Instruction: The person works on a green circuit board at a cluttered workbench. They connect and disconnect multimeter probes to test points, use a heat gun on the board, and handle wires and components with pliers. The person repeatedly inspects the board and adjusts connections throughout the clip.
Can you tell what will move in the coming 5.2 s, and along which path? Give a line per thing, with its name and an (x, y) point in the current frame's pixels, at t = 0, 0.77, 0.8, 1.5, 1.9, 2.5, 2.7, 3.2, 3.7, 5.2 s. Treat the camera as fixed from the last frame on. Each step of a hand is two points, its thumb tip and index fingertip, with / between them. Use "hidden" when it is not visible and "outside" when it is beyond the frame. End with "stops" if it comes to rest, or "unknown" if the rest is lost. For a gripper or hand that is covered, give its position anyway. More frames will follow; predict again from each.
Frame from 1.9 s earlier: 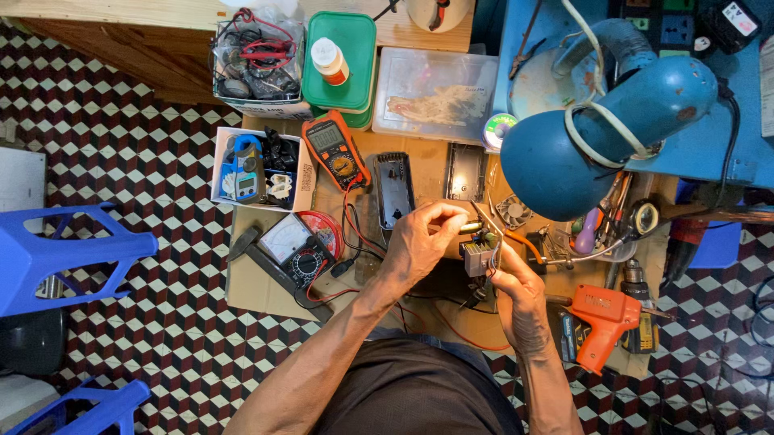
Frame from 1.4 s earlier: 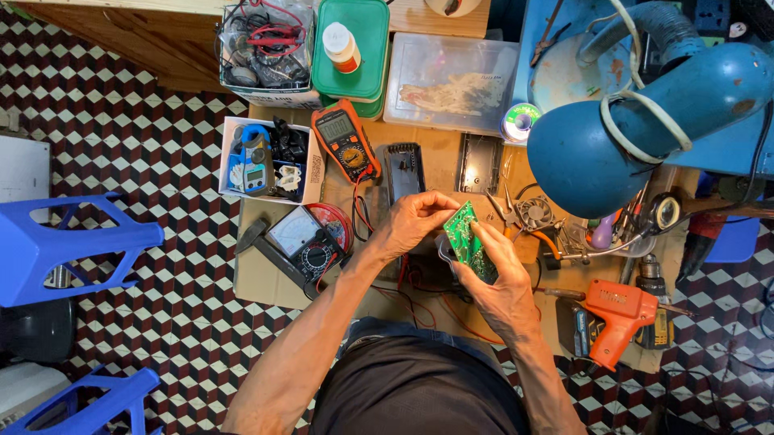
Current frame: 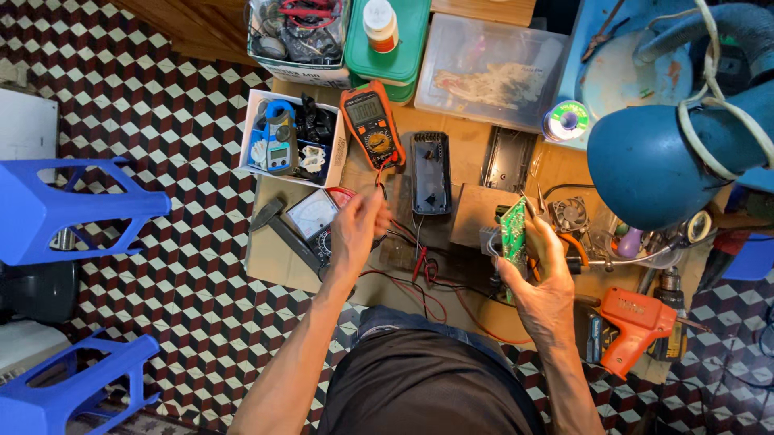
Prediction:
green circuit board with heatsink: (510, 236) (538, 231) (538, 231) (574, 240) (572, 248) (563, 246) (562, 249) (563, 267) (566, 251) (528, 236)
metal tweezers: (408, 236) (419, 224) (419, 224) (452, 273) (465, 173) (464, 145) (464, 146) hidden hidden (520, 227)
left hand: (378, 194)/(384, 207) (421, 233)/(410, 234) (422, 234)/(409, 234) (429, 249)/(432, 240) (442, 190)/(442, 185) (439, 125)/(438, 128) (456, 134)/(449, 144) (457, 121)/(455, 137) (464, 141)/(458, 156) (509, 234)/(512, 231)
right hand: (498, 263)/(536, 219) (542, 269)/(565, 219) (542, 269)/(565, 220) (574, 282)/(581, 230) (575, 287)/(575, 237) (566, 281)/(566, 238) (565, 283)/(569, 242) (567, 293)/(569, 254) (569, 283)/(571, 237) (520, 274)/(542, 224)

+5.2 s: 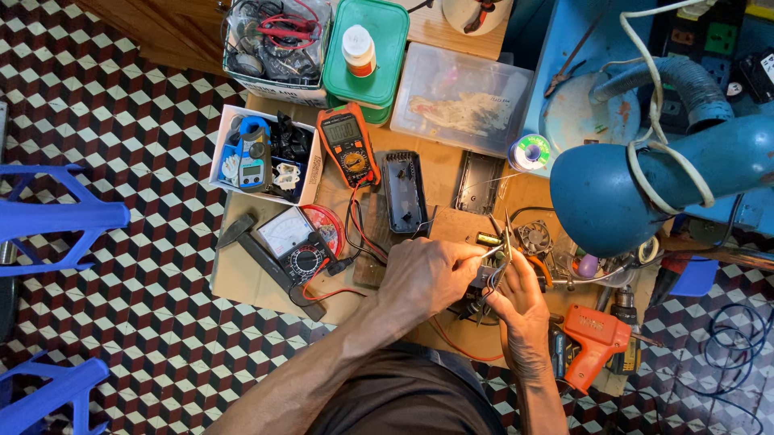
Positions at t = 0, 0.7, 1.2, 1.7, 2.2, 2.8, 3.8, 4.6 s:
green circuit board with heatsink: (495, 259) (494, 259) (502, 258) (497, 257) (476, 261) (497, 257) (505, 250) (508, 251)
left hand: (476, 258)/(480, 256) (476, 254)/(480, 254) (488, 264)/(487, 267) (486, 261)/(481, 264) (457, 266)/(472, 251) (479, 268)/(478, 272) (494, 265)/(488, 273) (497, 263)/(491, 267)
right hand: (487, 296)/(507, 248) (485, 297)/(506, 248) (494, 295)/(509, 248) (483, 295)/(506, 247) (469, 295)/(500, 245) (483, 300)/(511, 243) (486, 296)/(511, 244) (491, 295)/(516, 245)

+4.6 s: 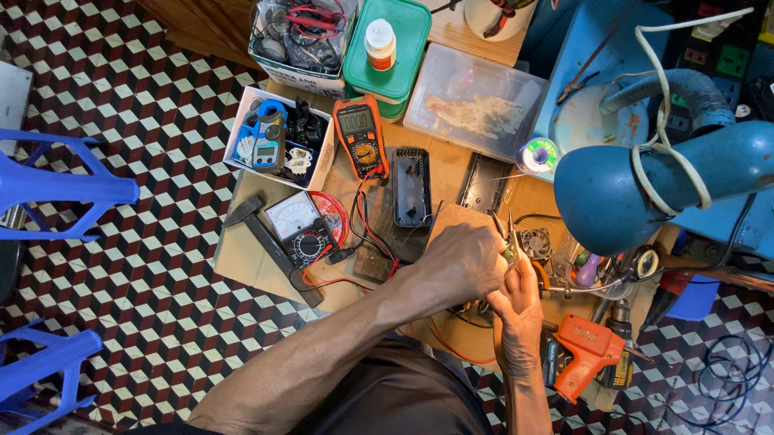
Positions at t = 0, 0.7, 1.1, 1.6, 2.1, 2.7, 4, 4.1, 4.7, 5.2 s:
green circuit board with heatsink: (509, 253) (505, 250) (464, 261) (448, 260) (438, 251) (444, 272) (447, 259) stops
orange soldering gun: (588, 349) (588, 349) (588, 349) (588, 349) (588, 349) (588, 349) (517, 305) (510, 297) (505, 288) (506, 289)
left hand: (498, 261)/(491, 265) (494, 257)/(489, 265) (443, 241)/(460, 238) (430, 238)/(437, 236) (424, 231)/(424, 234) (415, 241)/(418, 240) (418, 229)/(423, 228) stops
right hand: (490, 293)/(518, 248) (485, 290)/(511, 247) (451, 290)/(484, 245) (434, 286)/(470, 241) (430, 280)/(460, 235) (522, 354)/(545, 342) (476, 319)/(491, 305) (470, 313)/(477, 308) (464, 300)/(471, 294) (463, 302)/(473, 292)

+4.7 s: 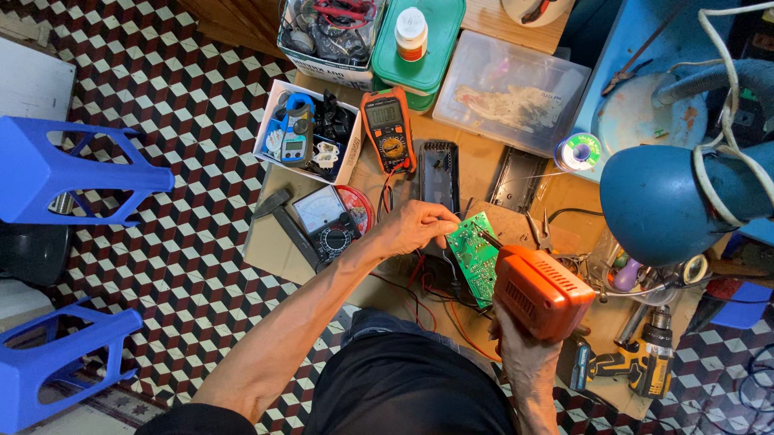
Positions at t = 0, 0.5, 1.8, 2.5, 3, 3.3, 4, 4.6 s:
orange soldering gun: (541, 290) (542, 291) (546, 288) (544, 289) (546, 287) (546, 287) (552, 294) (597, 399)
right hand: (497, 302)/(505, 296) (496, 304)/(506, 294) (501, 301)/(505, 302) (499, 300)/(504, 299) (501, 300)/(507, 298) (500, 300)/(506, 300) (503, 305)/(509, 304) (564, 370)/(614, 364)

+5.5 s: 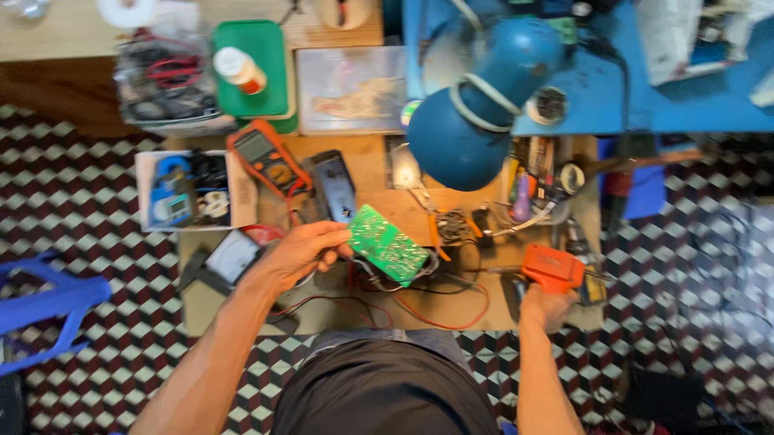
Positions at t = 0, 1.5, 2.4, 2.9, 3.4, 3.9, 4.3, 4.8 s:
green circuit board with heatsink: (387, 245) (412, 242) (397, 225) (411, 252) (409, 250) (421, 261) (418, 265) (398, 258)
metal tweezers: hidden (341, 212) (265, 281) (264, 284) stops
red multimeter probe with lead: hidden hidden (346, 269) (346, 269) (346, 273) (347, 275) (347, 278) (336, 300)
left hand: (343, 235)/(352, 236) (406, 227)/(408, 219) (304, 274)/(306, 271) (310, 291)/(309, 285) (332, 251)/(325, 245) (356, 274)/(347, 273) (349, 290)/(344, 281) (325, 309)/(323, 305)
right hand: (530, 280)/(564, 280) (409, 276)/(412, 221) (394, 260)/(400, 205) (408, 283)/(415, 226) (407, 282)/(415, 225) (417, 295)/(431, 236) (413, 300)/(426, 240) (394, 292)/(404, 231)

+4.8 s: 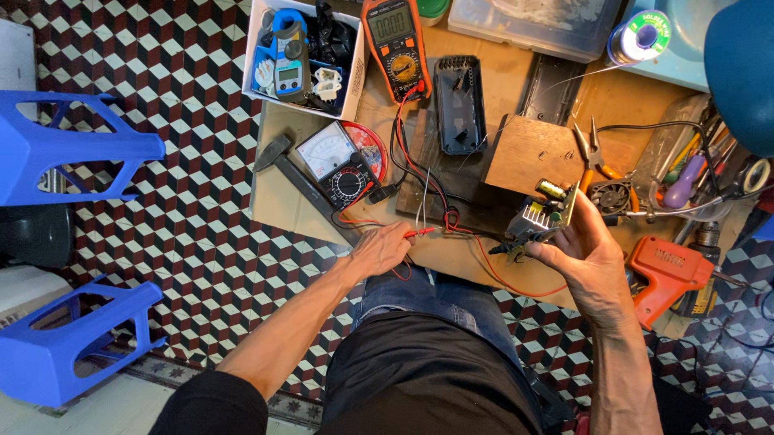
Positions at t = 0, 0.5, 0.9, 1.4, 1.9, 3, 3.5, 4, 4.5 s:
green circuit board with heatsink: (544, 214) (547, 219) (539, 200) (534, 198) (544, 203) (519, 165) (525, 151) (527, 167) (527, 167)
red multimeter probe with lead: (417, 233) (396, 247) (376, 227) (399, 272) (413, 261) (411, 220) (416, 242) (419, 236) (383, 269)
black multimeter lead: hidden (373, 226) (373, 226) (373, 226) (373, 226) (373, 226) (407, 254) (432, 274) (458, 299)
left hand: (404, 239)/(402, 234) (387, 251)/(381, 251) (367, 238)/(369, 238) (393, 277)/(391, 271) (405, 261)/(412, 255) (427, 226)/(405, 228) (426, 258)/(411, 246) (436, 251)/(438, 254) (388, 289)/(387, 286)
right hand: (531, 252)/(558, 184) (533, 255)/(559, 189) (526, 236)/(549, 173) (520, 234)/(542, 169) (526, 243)/(551, 177) (499, 175)/(545, 137) (494, 161)/(571, 122) (489, 244)/(454, 261) (533, 299)/(525, 299)

